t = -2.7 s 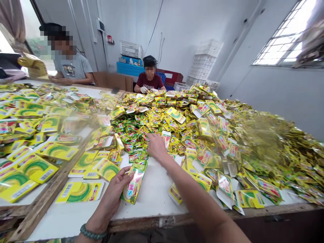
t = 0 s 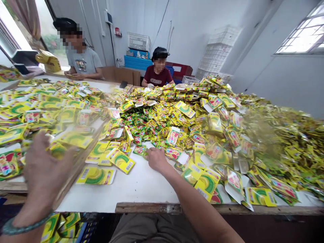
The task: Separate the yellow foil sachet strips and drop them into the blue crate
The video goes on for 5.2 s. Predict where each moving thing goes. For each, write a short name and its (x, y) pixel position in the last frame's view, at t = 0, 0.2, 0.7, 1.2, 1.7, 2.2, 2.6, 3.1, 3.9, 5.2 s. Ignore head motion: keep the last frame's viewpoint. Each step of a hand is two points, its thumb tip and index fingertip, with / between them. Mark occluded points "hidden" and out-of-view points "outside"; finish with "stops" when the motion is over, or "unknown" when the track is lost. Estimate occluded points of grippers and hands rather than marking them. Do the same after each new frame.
yellow watermelon-print carton: (122, 161) (126, 162) (116, 160) (116, 160) (116, 160) (116, 160) (119, 162) (137, 153) (140, 174) hidden
bunch of small foil sachets: hidden hidden (154, 142) (156, 156) (153, 156) (145, 163) (148, 160) (151, 158) (150, 158) hidden
left hand: (78, 146)/(73, 137) (125, 153)/(125, 147) (142, 163)/(143, 156) (140, 160)/(142, 157) (142, 162)/(141, 159) (149, 165)/(143, 160) (121, 154)/(109, 150) (144, 164)/(133, 152) (142, 168)/(142, 164) (90, 141)/(89, 131)
right hand: (146, 154)/(146, 154) (149, 145)/(150, 147) (158, 142)/(155, 134) (156, 155)/(155, 152) (152, 154)/(153, 153) (146, 160)/(145, 159) (148, 160)/(147, 160) (151, 158)/(151, 157) (149, 159)/(149, 158) (153, 164)/(147, 153)

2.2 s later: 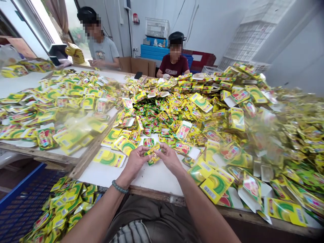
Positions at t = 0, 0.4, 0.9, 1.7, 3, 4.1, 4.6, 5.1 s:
yellow watermelon-print carton: (127, 146) (129, 149) (147, 144) (147, 163) hidden hidden hidden hidden
yellow watermelon-print carton: (139, 124) (139, 124) (139, 124) (139, 124) (139, 124) (139, 124) (139, 124) (141, 135)
bunch of small foil sachets: (153, 154) (157, 151) (160, 150) (159, 150) hidden hidden hidden hidden
bunch of small foil sachets: hidden hidden hidden hidden (159, 150) (160, 147) (152, 157) (158, 148)
left hand: (156, 156)/(152, 150) (132, 142)/(121, 137) (152, 155)/(143, 142) (150, 158)/(150, 154) (105, 127)/(105, 118) (141, 144)/(142, 143) (154, 156)/(154, 154) unknown
right hand: (155, 151)/(154, 149) (156, 151)/(156, 151) (160, 150)/(160, 149) (157, 150)/(158, 149) (161, 156)/(156, 144) (160, 145)/(161, 146) (153, 152)/(155, 153) (158, 148)/(156, 146)

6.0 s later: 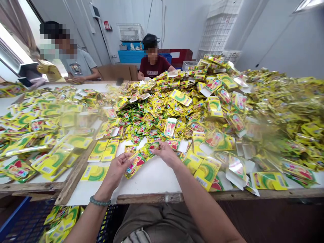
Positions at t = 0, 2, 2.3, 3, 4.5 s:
yellow watermelon-print carton: (136, 164) (120, 162) hidden hidden hidden
bunch of small foil sachets: hidden hidden hidden (130, 144) (138, 155)
left hand: (136, 158)/(134, 155) (121, 151)/(119, 148) unknown
right hand: (148, 149)/(148, 145) (138, 157)/(139, 148) (142, 149)/(140, 147) (141, 144)/(137, 144) (137, 156)/(140, 156)

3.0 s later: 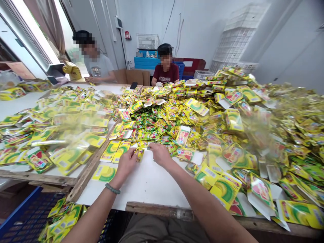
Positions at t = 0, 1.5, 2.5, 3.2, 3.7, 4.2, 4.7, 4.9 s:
yellow watermelon-print carton: (105, 173) (105, 173) (148, 168) (151, 172) (149, 171) (143, 181) hidden hidden
bunch of small foil sachets: (142, 148) (151, 161) hidden (158, 158) hidden hidden hidden hidden
left hand: (139, 152)/(141, 150) (133, 163)/(129, 160) (147, 168)/(147, 161) (148, 170)/(148, 162) (147, 166)/(146, 160) (147, 172)/(146, 167) (104, 126)/(103, 124) (150, 156)/(151, 151)
right hand: (153, 149)/(149, 148) (150, 161)/(153, 162) unknown

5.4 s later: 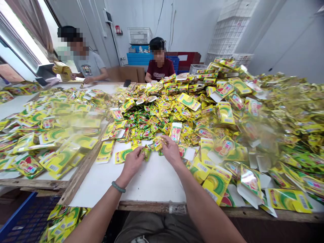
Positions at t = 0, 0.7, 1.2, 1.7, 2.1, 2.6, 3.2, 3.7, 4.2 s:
yellow watermelon-print carton: (123, 156) (123, 156) (131, 153) (133, 159) (135, 165) (140, 171) (140, 168) (137, 172) (134, 169)
bunch of small foil sachets: (158, 143) (140, 157) (151, 150) (154, 149) (151, 153) (149, 155) hidden hidden hidden
left hand: (146, 153)/(147, 149) (142, 157)/(137, 152) (141, 159)/(135, 145) unknown
right hand: (162, 143)/(159, 137) (146, 154)/(146, 151) (150, 149)/(151, 149) (155, 145)/(156, 147) (151, 151)/(151, 150) (149, 155)/(147, 152) (148, 156)/(143, 148) (148, 161)/(143, 152) (146, 160)/(146, 147)

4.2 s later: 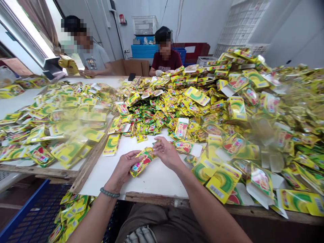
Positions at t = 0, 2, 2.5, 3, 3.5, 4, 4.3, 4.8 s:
yellow watermelon-print carton: hidden hidden hidden hidden (137, 133) (143, 164) (141, 176) (141, 176)
left hand: (146, 158)/(144, 152) (94, 135)/(68, 133) (95, 120)/(74, 120) (104, 105)/(94, 101) (140, 126)/(137, 127) (141, 164)/(128, 171) (145, 149)/(145, 149) unknown

